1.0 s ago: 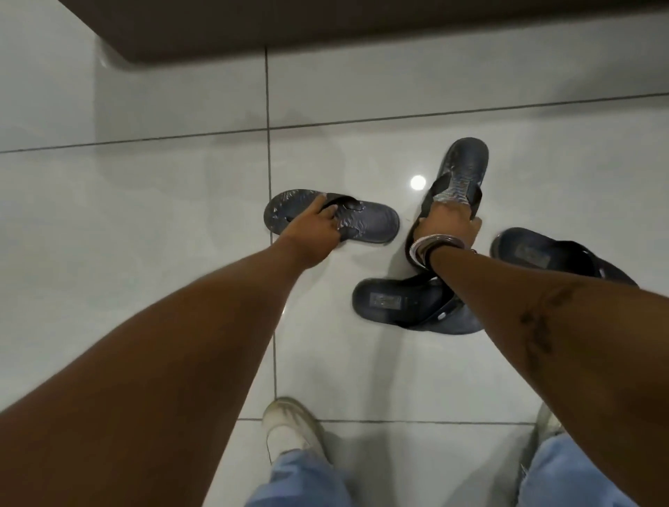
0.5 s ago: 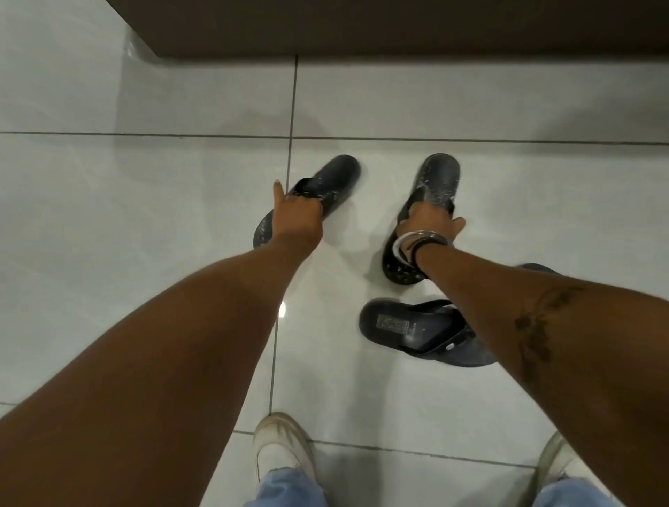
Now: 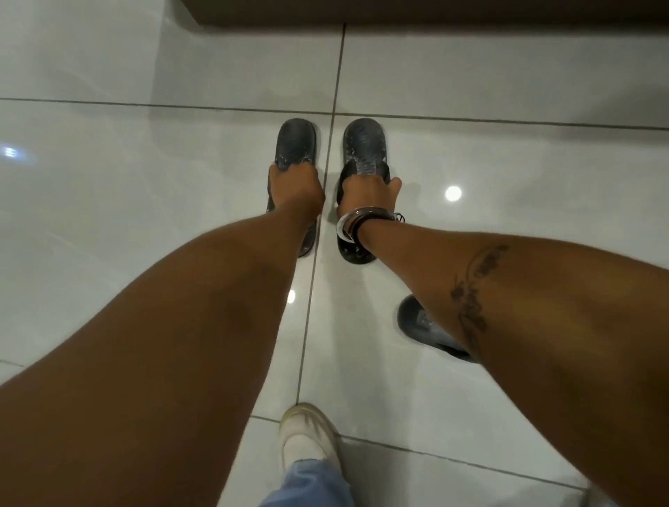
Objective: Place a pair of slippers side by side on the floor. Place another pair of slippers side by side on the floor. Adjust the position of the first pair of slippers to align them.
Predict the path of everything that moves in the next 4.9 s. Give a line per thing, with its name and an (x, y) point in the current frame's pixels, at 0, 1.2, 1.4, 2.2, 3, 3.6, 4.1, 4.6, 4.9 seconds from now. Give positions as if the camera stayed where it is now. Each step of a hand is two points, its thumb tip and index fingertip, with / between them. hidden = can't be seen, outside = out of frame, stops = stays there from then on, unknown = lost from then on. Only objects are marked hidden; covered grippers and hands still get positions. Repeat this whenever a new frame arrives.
black flip-flop with worn patterned sole: (294, 186) (328, 186) (328, 186) (328, 186) (307, 178) (294, 175) (289, 174) (298, 167) (302, 172)
black flip-flop with heel label: (450, 337) (461, 322) (462, 320) (533, 260) (544, 257) stops
black flip-flop with heel label: hidden outside outside (633, 276) (629, 268) stops
right hand: (348, 194)/(348, 191) outside/(656, 360) outside/(660, 376) (605, 285)/(599, 288) (433, 267)/(434, 219) (434, 277)/(432, 220) (427, 284)/(432, 220) stops

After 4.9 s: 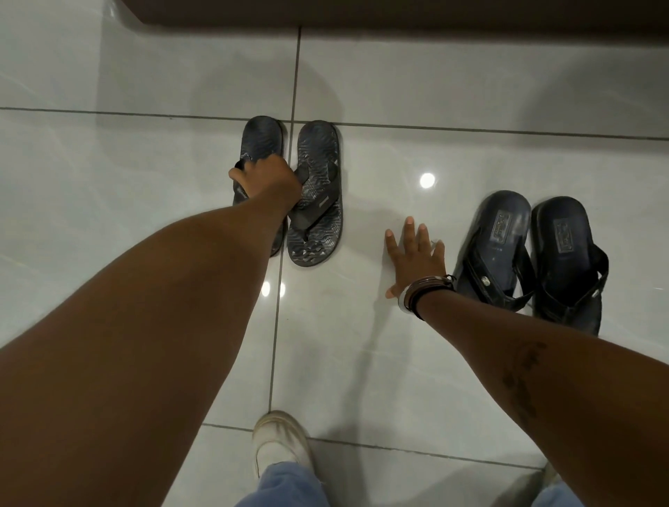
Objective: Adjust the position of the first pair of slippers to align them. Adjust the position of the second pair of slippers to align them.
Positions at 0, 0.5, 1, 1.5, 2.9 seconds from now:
black flip-flop with heel label: (495, 258) (495, 258) (495, 258) (495, 258) (584, 218)
black flip-flop with heel label: (568, 269) (568, 269) (568, 269) (569, 274) (660, 222)
left hand: (296, 173)/(281, 178) (302, 174)/(278, 178) (414, 212)/(393, 173) (456, 235)/(424, 217) (513, 239)/(484, 223)
right hand: (389, 290)/(391, 228) (390, 291)/(392, 228) (464, 250)/(479, 215) (537, 281)/(535, 287) (646, 220)/(644, 220)

